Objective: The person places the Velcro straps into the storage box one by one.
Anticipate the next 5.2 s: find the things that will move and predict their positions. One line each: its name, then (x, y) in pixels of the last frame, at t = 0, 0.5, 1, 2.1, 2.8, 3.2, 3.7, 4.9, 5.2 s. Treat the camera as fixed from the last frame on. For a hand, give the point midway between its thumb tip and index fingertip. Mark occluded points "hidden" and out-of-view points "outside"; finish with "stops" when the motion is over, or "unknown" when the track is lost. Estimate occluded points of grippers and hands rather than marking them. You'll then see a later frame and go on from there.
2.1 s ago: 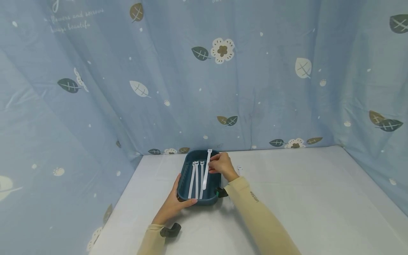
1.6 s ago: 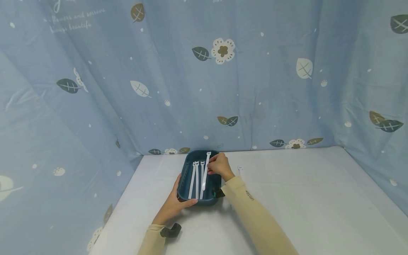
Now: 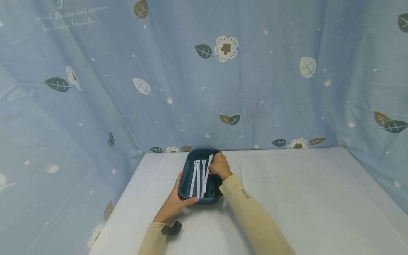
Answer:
right hand: (209, 167) (209, 167) (207, 165) (230, 155) (243, 161) (246, 165) (250, 169) (247, 177) (246, 178)

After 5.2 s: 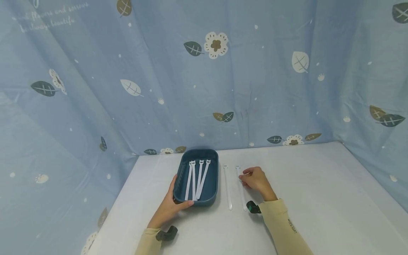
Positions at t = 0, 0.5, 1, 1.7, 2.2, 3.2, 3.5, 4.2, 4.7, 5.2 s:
white Velcro strap: (241, 187) (241, 187) (240, 187) (240, 187) (239, 186) (237, 183) (236, 182) (234, 181) (230, 177) (224, 173)
right hand: (241, 177) (240, 179) (240, 180) (240, 179) (239, 177) (239, 175) (239, 174) (236, 172) (232, 168) (226, 164)

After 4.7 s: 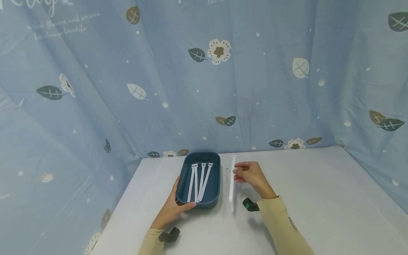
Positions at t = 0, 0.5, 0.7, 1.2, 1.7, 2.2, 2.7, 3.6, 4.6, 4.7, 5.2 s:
white Velcro strap: (232, 178) (226, 175) (224, 173) (220, 172) (215, 172) (212, 175) (210, 176) (209, 177) (209, 177) (209, 178) (210, 182)
right hand: (234, 170) (229, 166) (226, 165) (221, 164) (216, 165) (213, 167) stops

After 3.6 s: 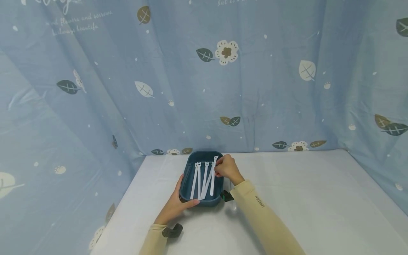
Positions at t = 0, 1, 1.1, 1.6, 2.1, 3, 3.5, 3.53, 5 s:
right hand: (214, 168) (214, 167) (214, 167) (214, 166) (222, 162) (238, 171) (239, 176) (239, 176) (232, 185)

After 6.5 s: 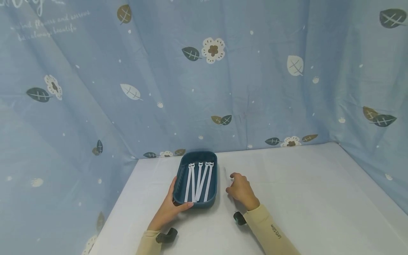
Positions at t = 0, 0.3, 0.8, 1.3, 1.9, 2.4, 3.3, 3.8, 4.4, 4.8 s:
white Velcro strap: (228, 188) (229, 188) (230, 188) (229, 187) (227, 182) (226, 182) (217, 175) (211, 172) (202, 171) (200, 171)
right hand: (229, 185) (230, 185) (231, 185) (229, 184) (228, 181) (227, 179) (217, 173) (211, 171) (202, 169) (200, 170)

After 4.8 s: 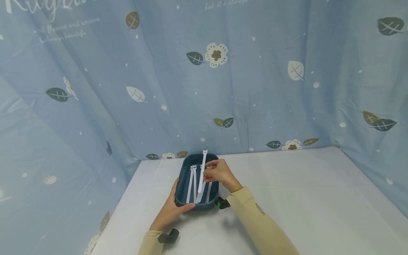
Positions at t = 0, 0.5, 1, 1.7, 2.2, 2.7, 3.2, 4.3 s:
white Velcro strap: (202, 171) (198, 172) (196, 174) (195, 177) (195, 178) (194, 180) (194, 181) (194, 184)
right hand: (202, 171) (199, 171) (196, 172) (195, 176) stops

